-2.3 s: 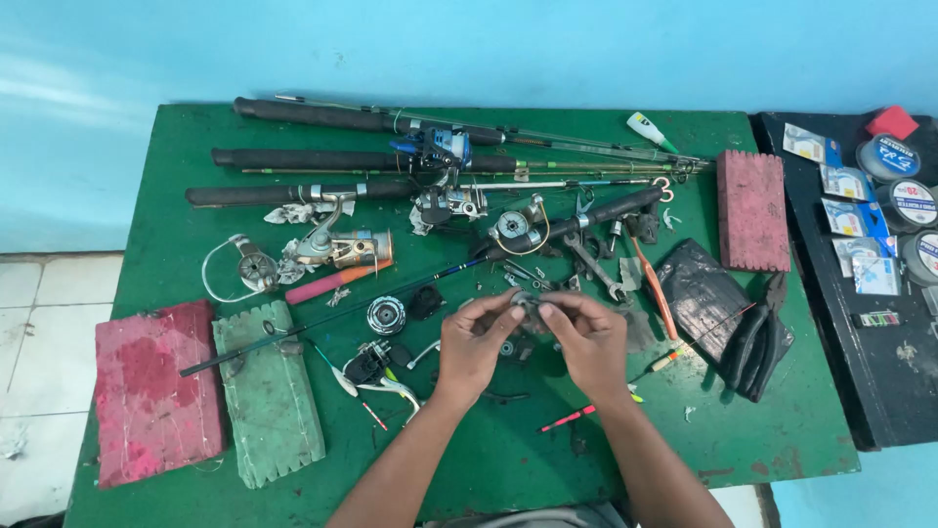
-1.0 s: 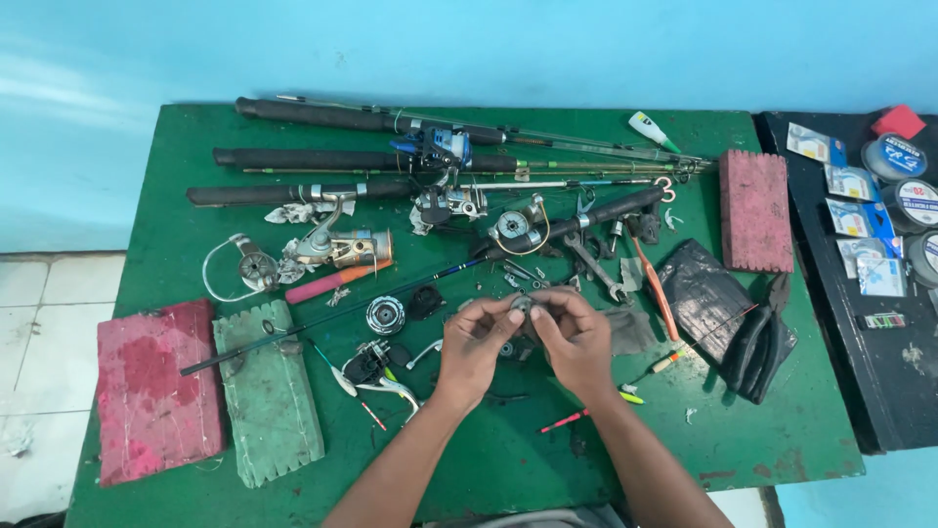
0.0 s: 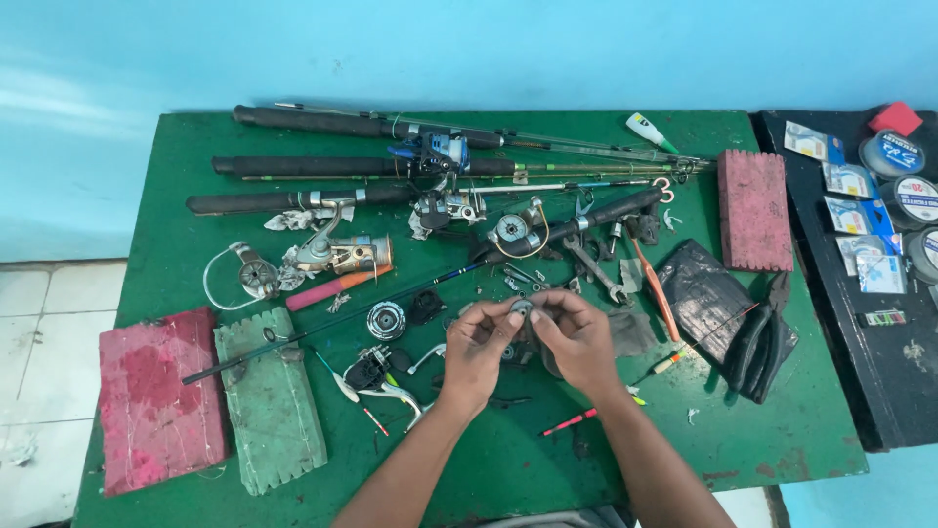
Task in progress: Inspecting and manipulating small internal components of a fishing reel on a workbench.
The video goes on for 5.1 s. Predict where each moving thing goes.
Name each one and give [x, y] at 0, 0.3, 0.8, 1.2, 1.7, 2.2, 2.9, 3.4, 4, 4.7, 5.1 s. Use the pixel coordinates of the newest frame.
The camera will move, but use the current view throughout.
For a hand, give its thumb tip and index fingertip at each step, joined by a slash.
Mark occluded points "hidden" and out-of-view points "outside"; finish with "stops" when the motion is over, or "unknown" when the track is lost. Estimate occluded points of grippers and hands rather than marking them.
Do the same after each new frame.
small grey cleaning rag: [542, 348] [542, 347] [537, 335] [540, 342] [540, 345] [545, 325] [535, 333] stops
left hand: [520, 311]/[522, 304] [522, 314]/[522, 303] [529, 319]/[528, 310] [521, 313]/[524, 302] [520, 314]/[521, 303] [512, 307]/[518, 282] [520, 310]/[520, 299] [514, 312]/[519, 296] [528, 319]/[530, 307] stops
right hand: [530, 308]/[530, 300] [526, 312]/[529, 300] [539, 301]/[534, 302] [537, 311]/[536, 306] [538, 310]/[534, 301] [550, 304]/[545, 293] [528, 315]/[529, 300] [529, 316]/[529, 311] [537, 307]/[535, 321] [535, 306]/[539, 316] [534, 302]/[533, 312]

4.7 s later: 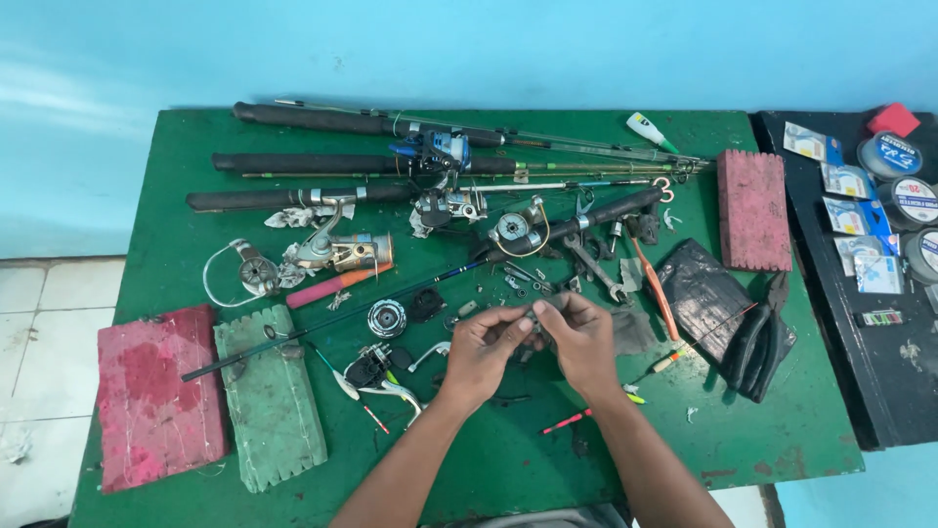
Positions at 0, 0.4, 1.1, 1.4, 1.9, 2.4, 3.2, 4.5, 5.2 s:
small round metal reel gear: [532, 315] [527, 310] [532, 266] [534, 276] [530, 275] [536, 284] [530, 280] [520, 273] [537, 282]
small grey cleaning rag: [539, 337] [538, 335] [563, 327] [561, 331] stops
left hand: [536, 322]/[535, 309] [527, 317]/[529, 307] [526, 271]/[524, 255] [543, 284]/[534, 268] [529, 280]/[526, 264] [538, 290]/[532, 279] [525, 285]/[521, 271] [515, 276]/[511, 265] [531, 288]/[529, 284]
right hand: [538, 306]/[541, 316] [536, 301]/[535, 312] [543, 268]/[539, 268] [542, 281]/[541, 272] [543, 280]/[542, 272] [545, 280]/[540, 280] [536, 287]/[534, 276] [550, 277]/[542, 275] [547, 283]/[543, 285]

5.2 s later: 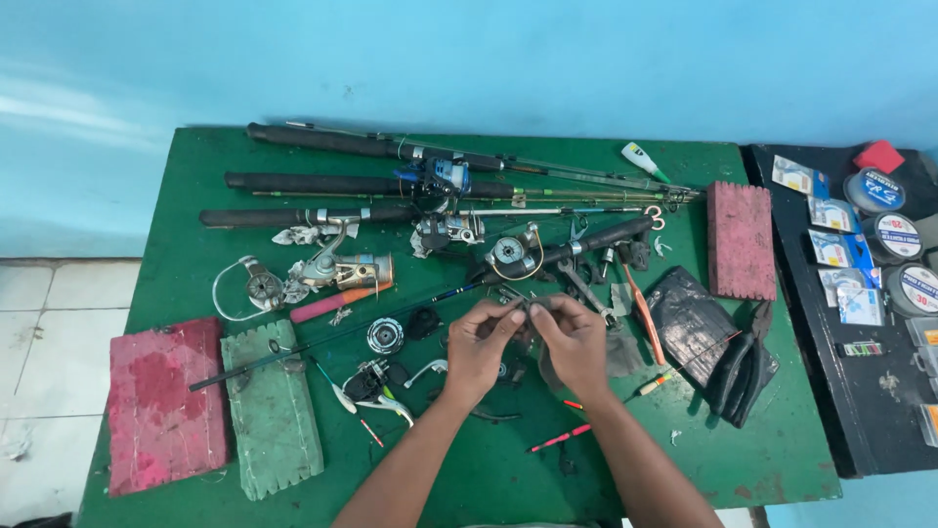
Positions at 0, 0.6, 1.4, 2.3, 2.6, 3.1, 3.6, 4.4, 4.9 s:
left hand: [519, 312]/[517, 308] [515, 307]/[515, 309] [521, 311]/[522, 300] [521, 316]/[518, 304] [518, 312]/[517, 302] [519, 313]/[520, 304] [512, 311]/[505, 292] [527, 317]/[511, 295] [522, 315]/[517, 304]

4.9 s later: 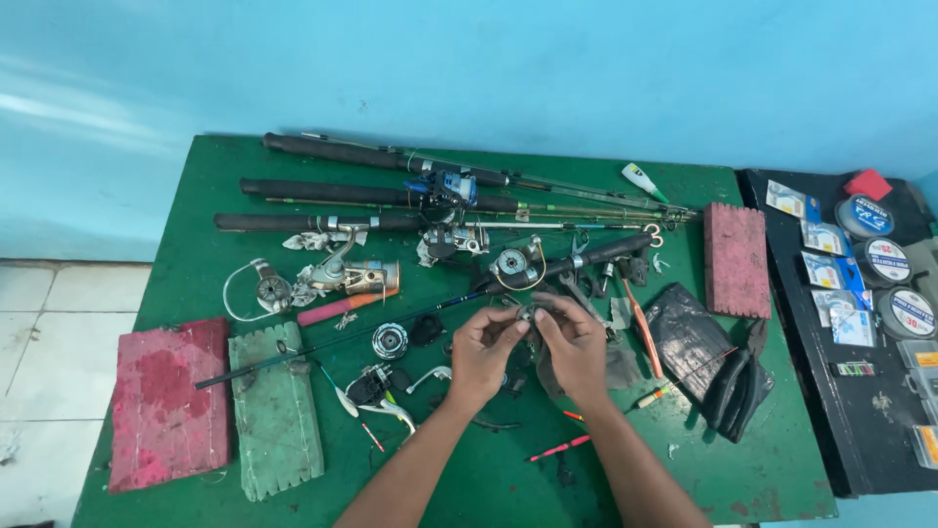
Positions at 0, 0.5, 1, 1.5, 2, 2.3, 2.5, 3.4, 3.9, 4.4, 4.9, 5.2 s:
right hand: [539, 309]/[536, 299] [545, 312]/[544, 313] [537, 314]/[533, 310] [547, 312]/[537, 312] [546, 314]/[540, 313] [545, 313]/[540, 315] [536, 313]/[529, 314] [539, 315]/[539, 314] [547, 309]/[539, 301] [535, 319]/[540, 314] stops

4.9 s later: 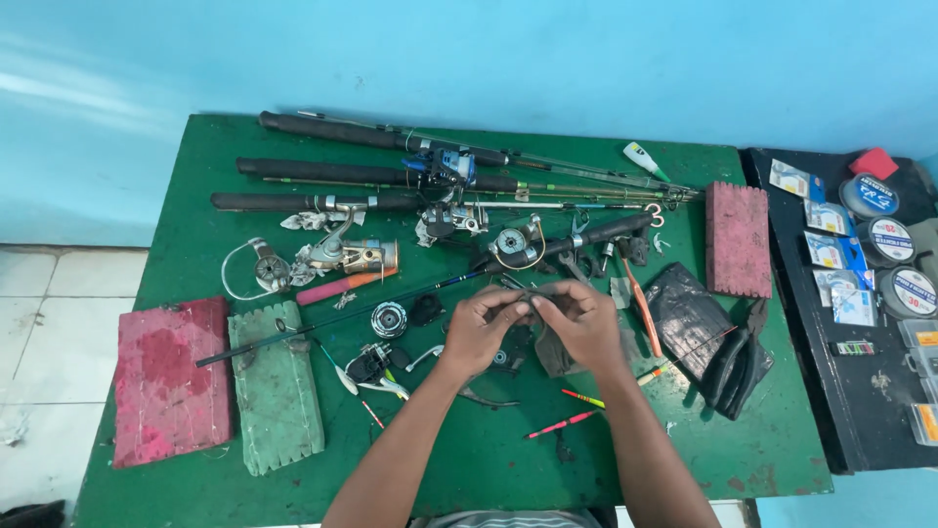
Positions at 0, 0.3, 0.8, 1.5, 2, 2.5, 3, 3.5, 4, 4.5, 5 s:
left hand: [525, 305]/[528, 294] [527, 304]/[531, 296] [527, 304]/[530, 294] [513, 291]/[516, 278] [532, 304]/[522, 293] [522, 298]/[518, 287] [525, 305]/[517, 297] [524, 307]/[518, 298] [519, 305]/[517, 302] [528, 313]/[528, 311] [524, 309]/[522, 305]
right hand: [538, 300]/[539, 294] [537, 296]/[542, 292] [532, 302]/[543, 302] [551, 280]/[549, 282] [536, 292]/[536, 281] [534, 284]/[529, 278] [530, 291]/[529, 288] [525, 299]/[528, 293] [528, 305]/[531, 296] stops

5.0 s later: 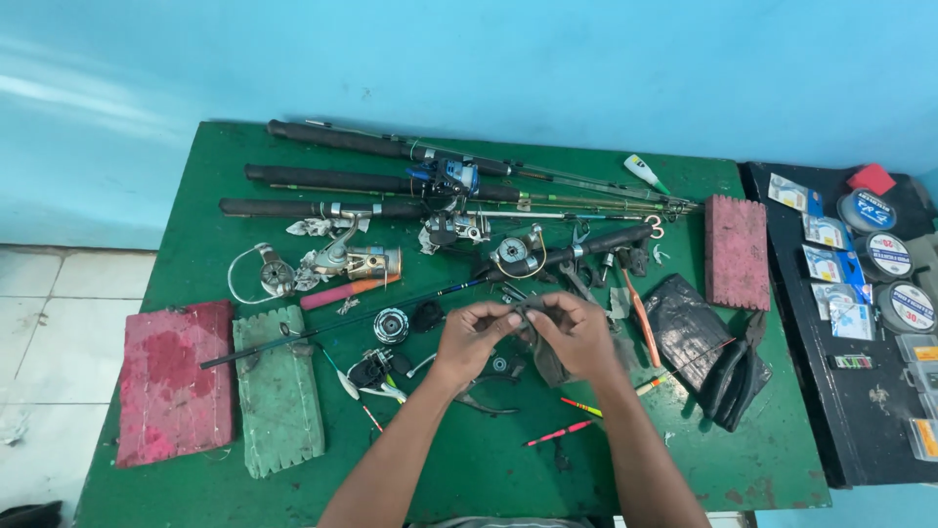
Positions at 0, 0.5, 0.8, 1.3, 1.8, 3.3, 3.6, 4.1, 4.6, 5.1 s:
left hand: [524, 318]/[522, 314] [526, 320]/[524, 313] [525, 319]/[523, 310] [512, 308]/[509, 289] [520, 315]/[517, 300] [520, 317]/[521, 306] [517, 317]/[519, 304] [516, 315]/[520, 302] [515, 314]/[517, 301] [507, 303]/[507, 287]
right hand: [530, 314]/[533, 308] [529, 317]/[532, 309] [533, 313]/[534, 308] [531, 304]/[533, 295] [529, 305]/[531, 303] [532, 315]/[527, 309] [525, 324]/[524, 312] [521, 318]/[516, 311] [524, 317]/[518, 307] [550, 301]/[537, 297]

